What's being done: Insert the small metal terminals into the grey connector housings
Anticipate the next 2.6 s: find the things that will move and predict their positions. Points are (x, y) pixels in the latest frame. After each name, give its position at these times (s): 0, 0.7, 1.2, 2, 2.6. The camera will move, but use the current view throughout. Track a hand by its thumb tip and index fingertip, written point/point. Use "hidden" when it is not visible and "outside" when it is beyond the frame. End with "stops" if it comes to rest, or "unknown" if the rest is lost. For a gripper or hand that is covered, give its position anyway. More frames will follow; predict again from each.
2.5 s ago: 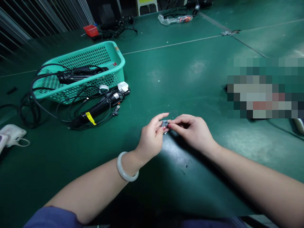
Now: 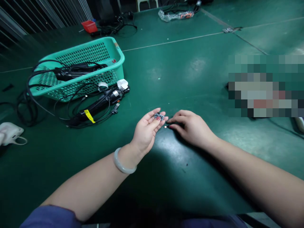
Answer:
small grey connector housing: (159, 117) (158, 116) (171, 126) (160, 116) (164, 118)
left hand: (161, 117)/(160, 110) (158, 117)/(159, 109) (170, 123)/(173, 120) (158, 116)/(158, 113) (166, 119)/(161, 117)
right hand: (171, 124)/(167, 123) (168, 124)/(166, 127) (177, 119)/(176, 125) (171, 126)/(169, 123) (174, 119)/(168, 119)

